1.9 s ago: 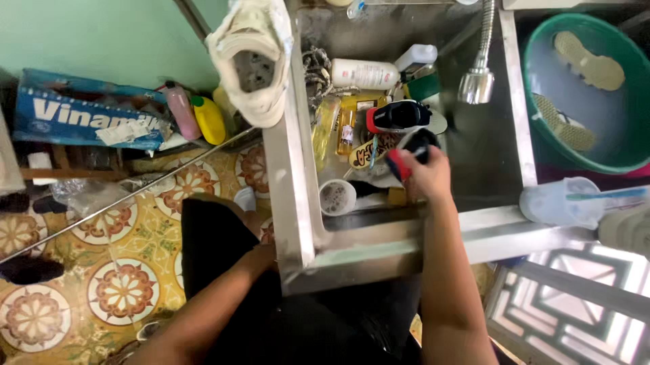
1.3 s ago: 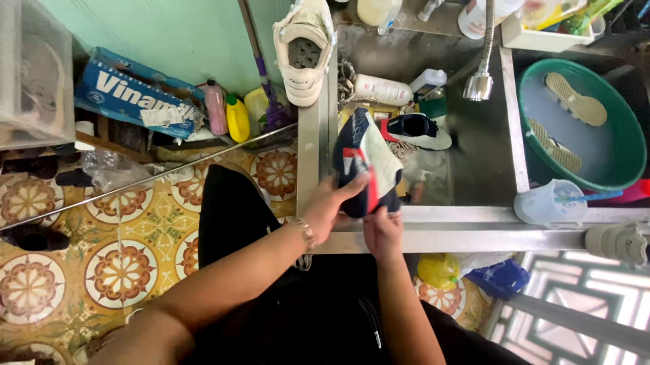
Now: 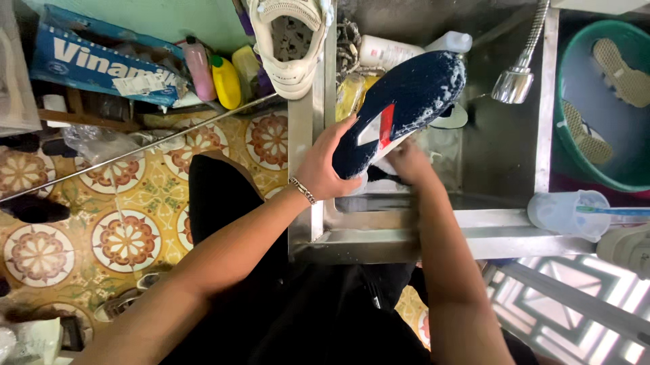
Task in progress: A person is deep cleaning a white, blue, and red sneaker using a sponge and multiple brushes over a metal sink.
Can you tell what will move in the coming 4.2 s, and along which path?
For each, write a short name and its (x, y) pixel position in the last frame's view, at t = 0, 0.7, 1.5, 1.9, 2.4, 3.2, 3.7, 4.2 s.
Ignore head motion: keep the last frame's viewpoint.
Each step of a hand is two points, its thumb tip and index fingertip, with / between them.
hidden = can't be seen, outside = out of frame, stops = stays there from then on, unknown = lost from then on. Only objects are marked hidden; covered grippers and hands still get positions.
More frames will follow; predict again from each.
white, navy and red sneaker: (398, 112) (398, 116) (359, 203) (365, 204) (363, 205) (365, 205) (357, 206) (358, 206)
yellow sponge-like scrubber: hidden hidden (382, 191) (357, 208) (359, 206) (364, 203) (377, 182) (392, 181)
left hand: (358, 175)/(356, 117) (359, 173)/(358, 118) (338, 244)/(349, 184) (335, 248)/(340, 190) stops
right hand: (380, 151)/(391, 145) (383, 167)/(386, 149) (375, 204)/(377, 189) (353, 222)/(352, 215) (355, 217)/(353, 213) (360, 214)/(359, 208) (372, 194)/(373, 196) (382, 187)/(384, 186)

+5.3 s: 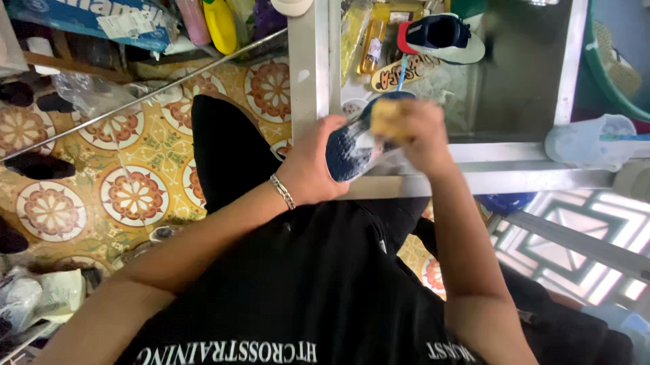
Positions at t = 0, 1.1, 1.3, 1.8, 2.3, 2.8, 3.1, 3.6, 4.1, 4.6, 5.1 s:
white, navy and red sneaker: (366, 138) (369, 135) (370, 134) (379, 127) (365, 151) stops
yellow sponge-like scrubber: (389, 119) (356, 130) (353, 133) (337, 164) (435, 122) (368, 132) (361, 129) (439, 117) (375, 143) (424, 127) (407, 140)
left hand: (346, 176)/(345, 118) (349, 177)/(332, 123) (351, 179)/(336, 120) (345, 172)/(344, 123) (328, 188)/(348, 160) (328, 190)/(345, 160) (329, 188)/(345, 155) stops
right hand: (379, 129)/(380, 121) (354, 147)/(350, 142) (355, 150)/(348, 147) (337, 177)/(334, 170) (429, 125)/(442, 113) (363, 144)/(362, 132) (357, 146)/(353, 150) (431, 121)/(441, 113) (368, 163)/(373, 153) (424, 136)/(428, 128) (405, 151)/(408, 145)

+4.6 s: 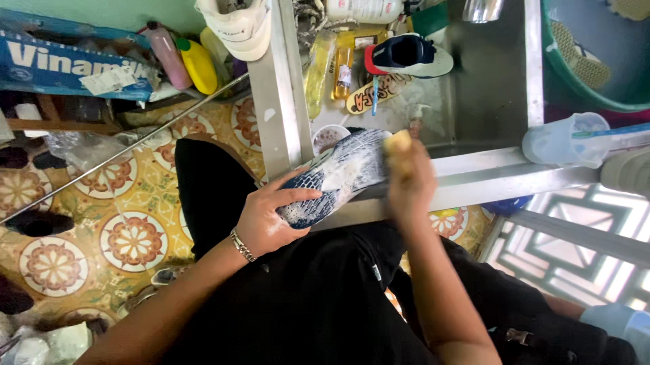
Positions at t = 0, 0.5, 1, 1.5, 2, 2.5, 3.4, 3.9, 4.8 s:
yellow sponge-like scrubber: (398, 148) (384, 162) (354, 146) (402, 131) (345, 152) (399, 129) (353, 146) (281, 219) (331, 174)
left hand: (313, 220)/(323, 189) (314, 220)/(325, 189) (316, 220)/(325, 191) (316, 221)/(325, 189) (317, 219)/(326, 189) (320, 222)/(324, 192) (321, 220)/(304, 161) (325, 216)/(305, 157) (316, 217)/(306, 163)
right hand: (399, 156)/(402, 149) (384, 173)/(385, 167) (359, 161)/(350, 168) (399, 137)/(403, 127) (342, 167)/(340, 157) (396, 132)/(400, 119) (352, 158)/(349, 162) (291, 234)/(285, 234) (338, 183)/(328, 191)

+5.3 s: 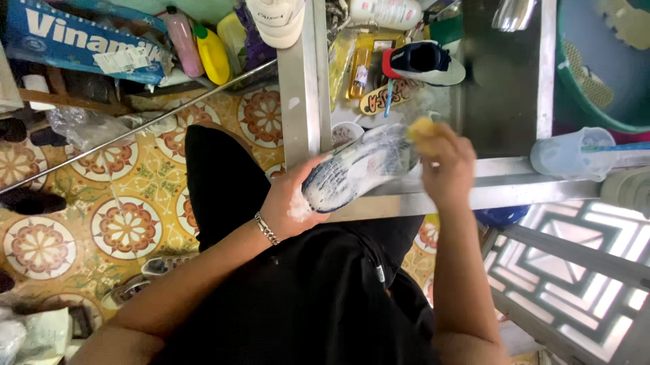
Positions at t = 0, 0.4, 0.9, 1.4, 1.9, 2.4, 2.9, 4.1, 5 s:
white, navy and red sneaker: (364, 166) (344, 126) (344, 136) (339, 136) (358, 143) (361, 142) (355, 143) (357, 149) (353, 150)
yellow sponge-like scrubber: (421, 133) (444, 148) (430, 149) (415, 149) (401, 150) (358, 172) (375, 138) (385, 129) (381, 128)
left hand: (332, 204)/(330, 150) (329, 177)/(341, 168) (318, 188)/(302, 146) (326, 197)/(300, 132) (334, 196)/(339, 138) (338, 196)/(342, 139) (344, 222)/(338, 139) (346, 215)/(349, 147) (347, 214)/(346, 151)
right hand: (422, 145)/(422, 146) (433, 157)/(459, 140) (386, 139)/(386, 132) (384, 127)/(384, 115) (400, 161)/(410, 132) (349, 182)/(358, 165) (371, 147)/(372, 134) (384, 140)/(385, 130) (373, 137)/(379, 125)

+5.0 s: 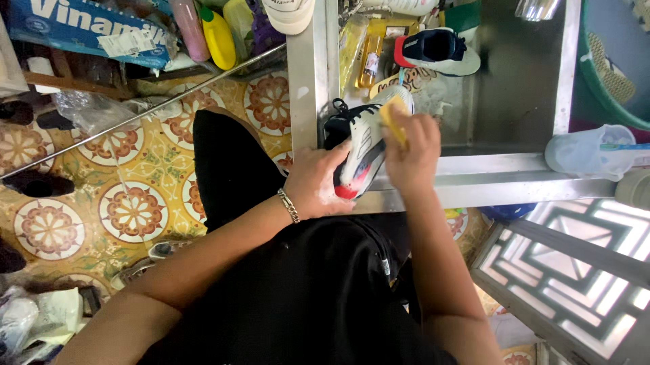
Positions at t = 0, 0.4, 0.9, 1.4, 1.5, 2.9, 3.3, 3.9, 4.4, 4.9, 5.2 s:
white, navy and red sneaker: (364, 140) (368, 129) (369, 138) (374, 133) (370, 137) (336, 149) (335, 145) (320, 139) (312, 129) (326, 124) (338, 131)
yellow sponge-like scrubber: (394, 119) (367, 149) (406, 143) (352, 190) (400, 155) (414, 75) (395, 79) stops
black handled brush: (416, 135) (416, 135) (416, 135) (416, 135) (416, 135) (416, 135) (391, 125) (407, 106) (348, 147) (444, 106) (409, 112)
left hand: (355, 206)/(356, 142) (357, 204)/(349, 149) (349, 203)/(346, 140) (350, 212)/(348, 144) (348, 203)/(346, 141) (314, 205)/(292, 175) (317, 163)/(293, 163) (309, 148)/(304, 133) (304, 134)/(307, 129) (314, 124)/(315, 117) (326, 116)/(341, 116)
right hand: (385, 127)/(391, 115) (360, 160)/(363, 153) (399, 152)/(399, 137) (357, 200)/(349, 193) (393, 162)/(394, 149) (417, 98)/(428, 85) (389, 131)/(391, 122) (415, 127)/(409, 117) (348, 140)/(350, 133) (452, 146)/(456, 121) (404, 140)/(414, 126)

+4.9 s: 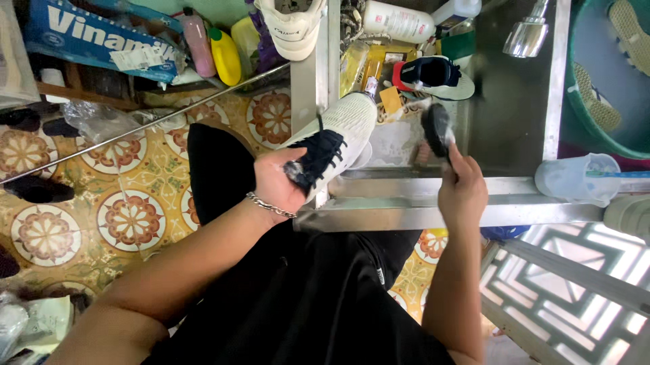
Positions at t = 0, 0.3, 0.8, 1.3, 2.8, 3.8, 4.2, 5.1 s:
white, navy and red sneaker: (327, 145) (338, 152) (351, 149) (349, 153) (355, 168) (353, 165) (350, 168) (343, 168)
black handled brush: (438, 134) (406, 140) (367, 162) (423, 133) (379, 189) (368, 169) (343, 194) (446, 172)
left hand: (316, 145)/(317, 138) (327, 137)/(342, 137) (317, 127)/(343, 133) (311, 126)/(348, 139) (363, 216)/(366, 204) (375, 214)/(361, 207) (364, 230)/(363, 219) (360, 229)/(361, 218)
right hand: (447, 168)/(451, 145) (401, 161)/(410, 148) (362, 182)/(365, 179) (418, 161)/(417, 157) (372, 205)/(375, 200) (372, 197)/(375, 187) (358, 212)/(355, 205) (423, 195)/(425, 194)

